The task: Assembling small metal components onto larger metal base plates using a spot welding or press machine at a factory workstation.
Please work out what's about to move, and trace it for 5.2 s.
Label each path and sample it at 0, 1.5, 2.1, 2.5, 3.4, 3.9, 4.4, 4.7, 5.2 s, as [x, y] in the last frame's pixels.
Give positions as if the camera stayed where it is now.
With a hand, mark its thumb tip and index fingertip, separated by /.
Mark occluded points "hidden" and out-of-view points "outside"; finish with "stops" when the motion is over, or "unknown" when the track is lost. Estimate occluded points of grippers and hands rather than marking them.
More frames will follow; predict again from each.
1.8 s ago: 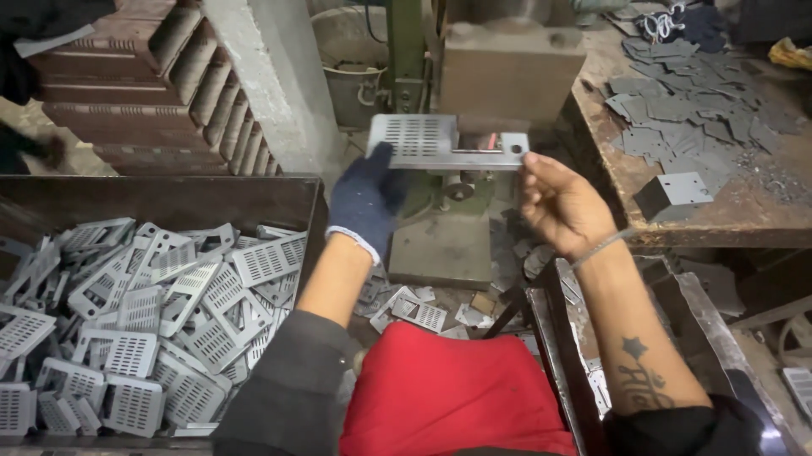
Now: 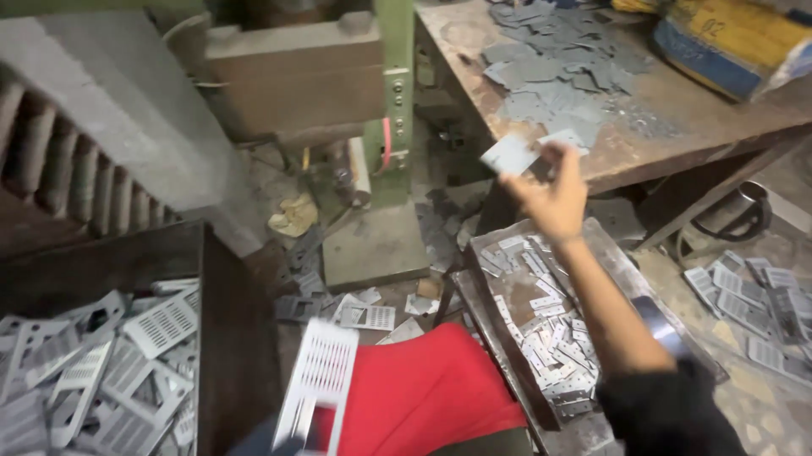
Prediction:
slotted metal base plate: [316, 393] [392, 259] [395, 254] [396, 252] [368, 169] [354, 162] [355, 170] stops
small gray metal cover plate: [510, 156] [377, 299] [377, 294] [378, 293] [353, 193] [342, 187] [345, 187] [344, 184] [351, 180]
left hand: [334, 423]/[340, 411] [362, 305]/[367, 280] [361, 302]/[365, 279] [362, 299]/[368, 277] [336, 199]/[342, 186] [328, 195]/[329, 184] [327, 205]/[332, 190] [335, 217]/[329, 191] [340, 210]/[336, 183]
right hand: [504, 180]/[548, 149] [422, 267]/[415, 255] [425, 265]/[419, 254] [426, 263]/[419, 251] [403, 157]/[398, 150] [388, 152]/[386, 148] [390, 151]/[384, 145] [391, 147]/[389, 143] [402, 140]/[405, 137]

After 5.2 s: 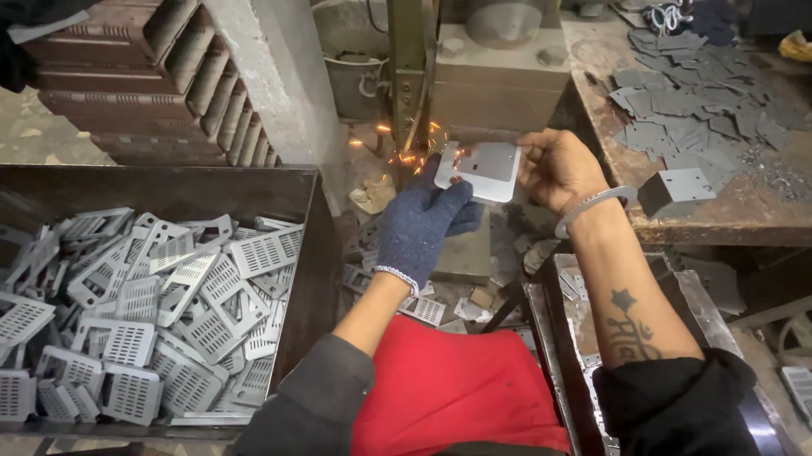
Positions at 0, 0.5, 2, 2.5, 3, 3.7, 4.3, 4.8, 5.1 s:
slotted metal base plate: hidden hidden [222, 287] [167, 212] [369, 237] [407, 279] [438, 329] [437, 330] [458, 337]
left hand: [462, 188]/[460, 163] [466, 175]/[459, 149] [266, 308]/[252, 296] [179, 264]/[174, 250] [390, 305]/[391, 277] [415, 292]/[419, 282] [439, 349]/[441, 336] [434, 352]/[440, 339] [452, 358]/[460, 348]

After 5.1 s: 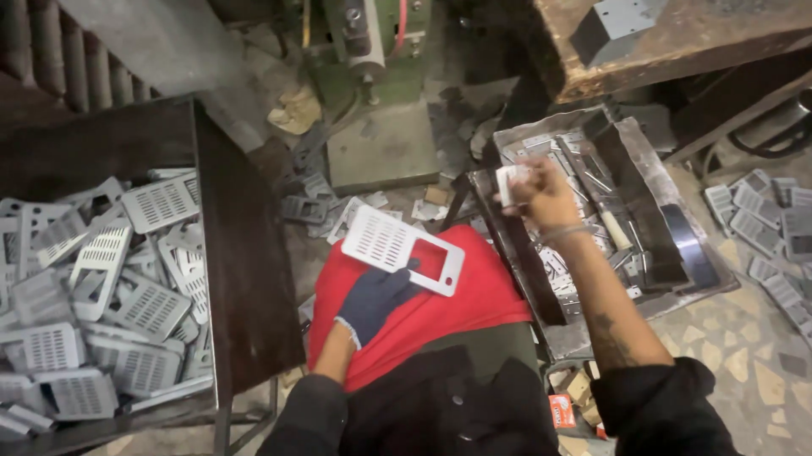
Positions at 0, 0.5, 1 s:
small metal hinge: [510, 185] [447, 231] [424, 276]
right hand: [516, 183]/[521, 164] [457, 234]/[456, 226] [429, 277]/[425, 268]

